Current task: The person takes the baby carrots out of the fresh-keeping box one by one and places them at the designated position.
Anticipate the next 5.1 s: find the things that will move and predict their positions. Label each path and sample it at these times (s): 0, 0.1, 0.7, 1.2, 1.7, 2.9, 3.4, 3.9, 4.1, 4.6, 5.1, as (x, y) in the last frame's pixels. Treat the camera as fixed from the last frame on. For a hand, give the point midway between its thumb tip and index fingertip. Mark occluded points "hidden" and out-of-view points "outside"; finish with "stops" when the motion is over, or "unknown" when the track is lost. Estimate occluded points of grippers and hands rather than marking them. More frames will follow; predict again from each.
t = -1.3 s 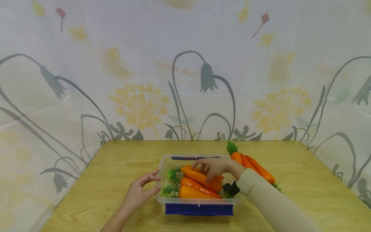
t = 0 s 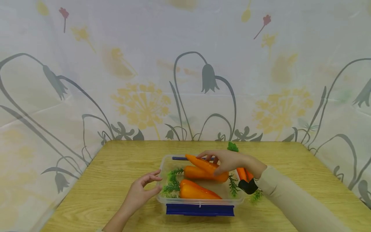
slender orange toy carrot: (209, 169) (210, 167) (231, 162) (244, 163) (256, 163) (270, 169) (271, 172) (275, 171) stops
right hand: (206, 166) (208, 164) (225, 157) (240, 158) (253, 159) (269, 167) (269, 168) (271, 161) (269, 159) (259, 154) (245, 153)

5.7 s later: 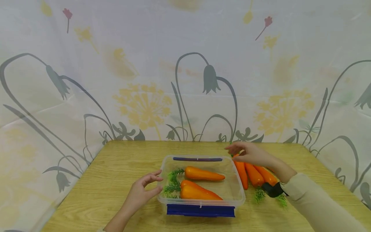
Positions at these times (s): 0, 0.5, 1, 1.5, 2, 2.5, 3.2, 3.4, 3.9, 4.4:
thick orange toy carrot: (198, 191) (198, 191) (198, 191) (198, 191) (198, 191) (197, 193) (198, 191) (200, 188) (213, 177) (229, 176)
right hand: (229, 153) (218, 155) (206, 165) (199, 179) (194, 189) (194, 192) (195, 188) (196, 183) (207, 170) (224, 167)

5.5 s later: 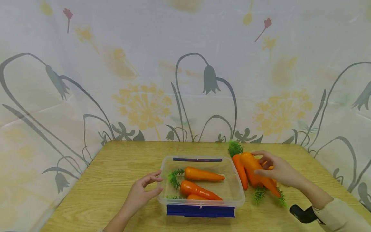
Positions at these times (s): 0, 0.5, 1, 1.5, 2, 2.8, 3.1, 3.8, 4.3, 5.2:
thick orange toy carrot: (257, 171) (271, 166) (282, 161) (287, 165) (286, 168) (278, 174) (280, 174) (298, 174) stops
right hand: (253, 161) (266, 157) (276, 153) (281, 158) (279, 161) (278, 168) (280, 166) (267, 157) (250, 155) (218, 153)

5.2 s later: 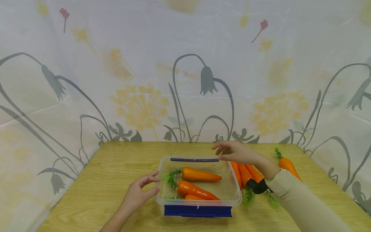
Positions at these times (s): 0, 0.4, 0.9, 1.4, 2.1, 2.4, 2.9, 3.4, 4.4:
light orange toy carrot: (201, 175) (201, 175) (201, 175) (200, 179) (201, 176) (203, 173) (211, 167) (223, 165) (251, 168)
right hand: (216, 153) (207, 156) (197, 171) (195, 176) (197, 172) (199, 168) (208, 162) (221, 161) (249, 162)

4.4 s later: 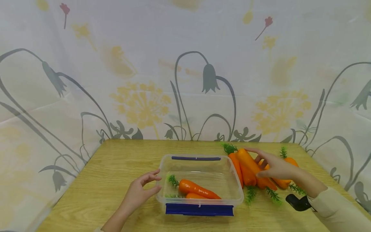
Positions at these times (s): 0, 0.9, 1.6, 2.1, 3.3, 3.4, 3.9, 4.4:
light orange toy carrot: (254, 168) (279, 168) (283, 173) (277, 176) (280, 173) stops
right hand: (251, 161) (276, 163) (281, 170) (277, 174) (250, 155) (247, 154) (235, 152) (221, 153)

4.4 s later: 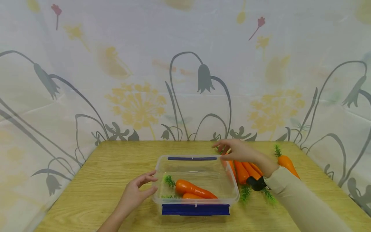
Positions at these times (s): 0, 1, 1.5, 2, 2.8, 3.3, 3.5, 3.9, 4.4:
glossy dark orange toy carrot: (194, 189) (194, 189) (194, 190) (195, 183) (198, 174) (208, 166) (215, 163) (224, 164) (244, 167)
right hand: (217, 152) (190, 177) (187, 187) (192, 180) (195, 171) (206, 163) (212, 160) (223, 161) (243, 162)

